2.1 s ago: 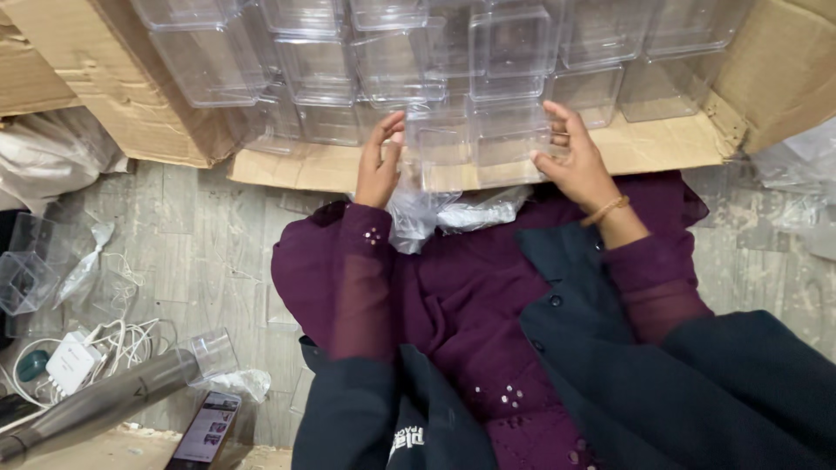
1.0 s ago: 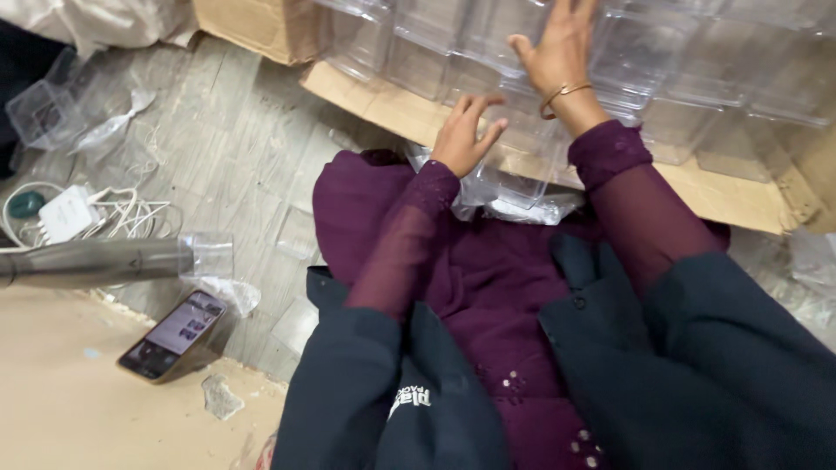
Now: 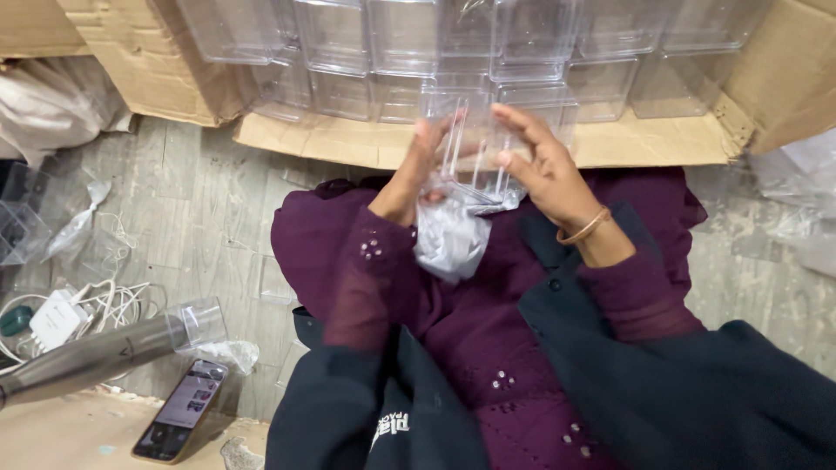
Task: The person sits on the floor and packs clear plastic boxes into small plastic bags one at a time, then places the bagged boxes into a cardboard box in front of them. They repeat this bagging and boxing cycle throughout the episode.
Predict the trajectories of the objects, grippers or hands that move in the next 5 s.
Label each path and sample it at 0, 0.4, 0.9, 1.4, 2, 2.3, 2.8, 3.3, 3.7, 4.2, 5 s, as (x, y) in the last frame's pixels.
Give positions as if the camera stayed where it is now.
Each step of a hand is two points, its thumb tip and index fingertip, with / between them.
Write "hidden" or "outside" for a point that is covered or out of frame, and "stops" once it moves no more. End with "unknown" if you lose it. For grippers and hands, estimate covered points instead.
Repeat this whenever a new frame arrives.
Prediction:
clear plastic box: (473, 150) (477, 160) (492, 184) (584, 145) (532, 39) (530, 40) (530, 40) (530, 40) (522, 35) (527, 186) (566, 202)
small clear plastic bag: hidden hidden hidden hidden hidden hidden (504, 184) (505, 195) (514, 117) (531, 176) (552, 191)
small clear plastic bag: (451, 238) (454, 249) (451, 264) (476, 209) (481, 197) (489, 192) (466, 237) hidden hidden hidden hidden
left hand: (410, 125)/(458, 116) (452, 136)/(467, 123) (467, 151)/(461, 130) (454, 130)/(479, 134) (460, 86)/(489, 95) (476, 98)/(488, 88) (491, 114)/(493, 108) (493, 105)/(499, 121) (471, 25)/(454, 24) (507, 74)/(517, 77) (544, 81)/(552, 77)
right hand: (499, 156)/(495, 102) (480, 217)/(493, 105) (489, 225)/(525, 117) (536, 159)/(618, 106) (542, 78)/(585, 20) (520, 140)/(522, 129) (529, 134)/(520, 129) (552, 109)/(544, 110) (589, 28)/(576, 6) (621, 84)/(612, 69) (609, 140)/(560, 122)

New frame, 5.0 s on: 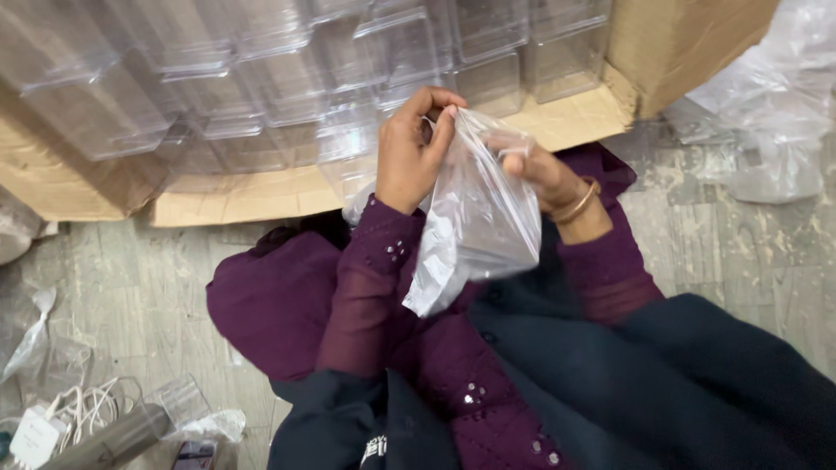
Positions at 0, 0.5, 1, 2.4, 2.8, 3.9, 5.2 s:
clear plastic box: (494, 222) (754, 122) (797, 156) (797, 156) (797, 156) hidden hidden
clear plastic box: hidden hidden hidden (457, 211) (497, 169) (790, 94) hidden
small clear plastic bag: (477, 215) (747, 121) (797, 156) (797, 156) (797, 156) hidden hidden
small clear plastic bag: hidden hidden hidden (454, 204) (500, 178) (790, 94) hidden
small clear plastic bag: hidden (492, 227) (492, 217) hidden hidden (486, 199) (408, 186)
left hand: (446, 112)/(451, 106) (507, 146)/(513, 132) (469, 123)/(487, 111) (401, 149)/(401, 128) (457, 150)/(456, 149) (485, 150)/(497, 136) (370, 168)/(371, 153)
right hand: (518, 153)/(475, 141) (817, 117)/(795, 123) (538, 151)/(547, 125) (494, 128)/(475, 110) (537, 139)/(533, 137) (785, 46)/(796, 50) (445, 134)/(434, 126)

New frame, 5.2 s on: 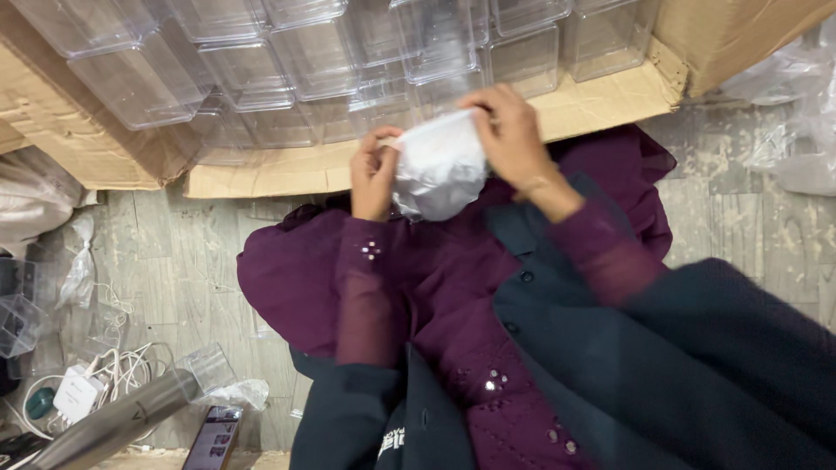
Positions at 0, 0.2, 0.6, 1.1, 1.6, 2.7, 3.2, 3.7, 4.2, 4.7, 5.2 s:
clear plastic box: (438, 42) (469, 164) (533, 222) (750, 138) (789, 99) stops
small clear plastic bag: (438, 167) (475, 181) (523, 208) (742, 146) (787, 103) stops
packet of plastic bags: hidden hidden hidden (441, 187) (461, 204) (442, 167) (445, 167) (433, 189) (440, 196) stops
bunch of whitish plastic bags: hidden hidden hidden hidden hidden hidden hidden (450, 141) (440, 134) (437, 124) (444, 129)
left hand: (397, 148)/(399, 133) (432, 155)/(439, 147) (515, 114)/(509, 115) (418, 211)/(409, 185) (414, 196)/(420, 178) (410, 181)/(403, 136) (410, 193)/(400, 126) (410, 209)/(414, 176) (415, 122)/(420, 113) (411, 118)/(415, 105) (406, 115)/(414, 95)
right hand: (476, 115)/(465, 106) (511, 136)/(505, 130) (564, 165)/(519, 159) (784, 156)/(781, 151) (591, 164)/(592, 114) (437, 168)/(435, 149) (427, 169)/(425, 161) (469, 97)/(470, 90) (449, 108)/(452, 100) (448, 133)/(454, 118) (442, 75)/(450, 67)

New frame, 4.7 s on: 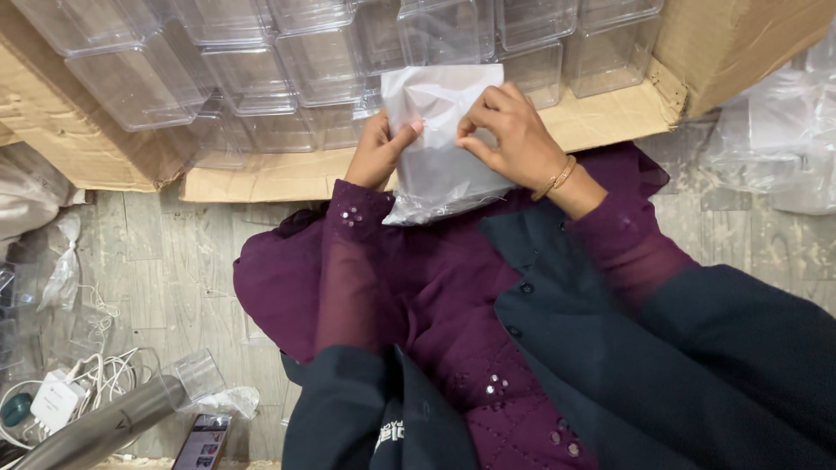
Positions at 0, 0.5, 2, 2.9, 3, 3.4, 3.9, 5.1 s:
clear plastic box: (447, 33) (447, 33) (455, 52) (636, 200) (762, 211) (820, 181) hidden hidden
bunch of whitish plastic bags: (444, 133) (451, 138) (432, 160) (514, 198) (491, 215) (406, 258) (438, 213) (406, 231)
small clear plastic bag: hidden hidden (453, 93) (608, 205) (742, 214) (804, 184) hidden hidden
left hand: (417, 126)/(421, 113) (413, 123)/(421, 103) (405, 19)/(406, 9) (578, 113)/(569, 112) (549, 144)/(539, 152) (409, 170)/(417, 164) (400, 129)/(422, 127) (356, 139)/(345, 132)
right hand: (456, 143)/(464, 128) (451, 85)/(459, 77) (499, 2)/outside (673, 172)/(652, 167) (786, 217)/(771, 205) outside/(822, 206) (728, 109)/(785, 93) (419, 116)/(411, 95)

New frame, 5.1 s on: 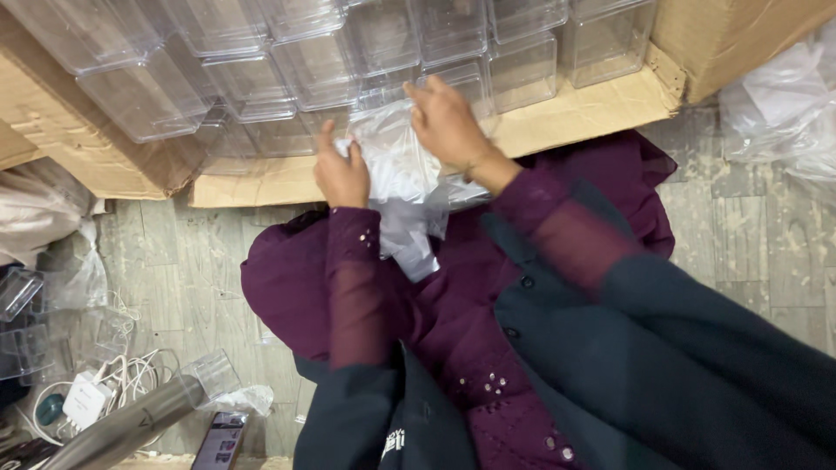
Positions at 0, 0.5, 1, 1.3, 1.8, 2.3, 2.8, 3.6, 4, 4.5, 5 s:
clear plastic box: (389, 124) (487, 190) (532, 243) (793, 132) hidden hidden hidden hidden hidden hidden hidden
clear plastic box: (460, 91) (460, 91) (460, 91) (460, 91) (460, 91) (460, 91) (454, 96) (480, 241) (691, 171) (719, 125) hidden
bunch of whitish plastic bags: (409, 228) (451, 249) (478, 240) (499, 190) (483, 192) (461, 205) (447, 211) (437, 229) (441, 220) stops
small clear plastic bag: (392, 150) (487, 190) (531, 224) (791, 129) hidden hidden hidden hidden hidden hidden hidden
small clear plastic bag: hidden hidden hidden hidden hidden (473, 164) (462, 140) (479, 221) (683, 171) (719, 126) hidden
left hand: (356, 139)/(346, 132) (434, 147)/(440, 142) (527, 127)/(527, 127) (504, 114)/(520, 115) (470, 116)/(485, 115) (436, 127)/(442, 134) (418, 91)/(409, 79) (480, 104)/(471, 105) (443, 131)/(438, 128) (433, 136)/(437, 133) (397, 129)/(388, 112)
right hand: (417, 113)/(407, 92) (522, 134)/(517, 130) (568, 177)/(550, 152) outside/(827, 124) (507, 144)/(509, 130) (494, 116)/(489, 126) (492, 65)/(477, 57) (511, 188)/(475, 178) (752, 158)/(759, 158) (706, 118)/(742, 144) (779, 76)/(833, 59)

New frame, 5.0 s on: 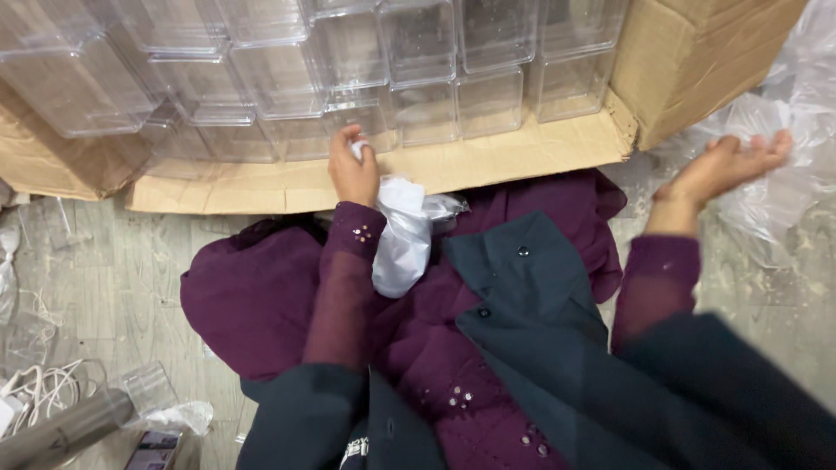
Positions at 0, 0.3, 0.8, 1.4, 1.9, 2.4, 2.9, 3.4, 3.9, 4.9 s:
clear plastic box: (491, 102) (493, 105) (478, 125) (432, 123) stops
clear plastic box: hidden hidden hidden (271, 69) (364, 104) (375, 136) stops
clear plastic box: hidden hidden hidden hidden (436, 101) (511, 135) (459, 154) (454, 141) (438, 183) (445, 187)
bunch of whitish plastic bags: (401, 238) (376, 233) (385, 235) (361, 210) (379, 234) (373, 245) (414, 242) (401, 253) (394, 261) (404, 272)
left hand: (365, 143)/(357, 124) (320, 149)/(298, 125) (346, 143)/(339, 121) (288, 114)/(286, 103) (367, 135)/(323, 111) (359, 163)/(330, 121) (407, 132)/(441, 123) (357, 133)/(411, 135) (379, 129)/(424, 144) (413, 141)/(433, 153)
right hand: (726, 129)/(772, 118) (501, 117)/(533, 79) (484, 145)/(518, 110) (294, 13)/outside (437, 116)/(446, 80) (517, 110)/(524, 79) (492, 128)/(476, 115) (488, 136)/(497, 109) (442, 214)/(455, 145) (450, 238)/(453, 133)

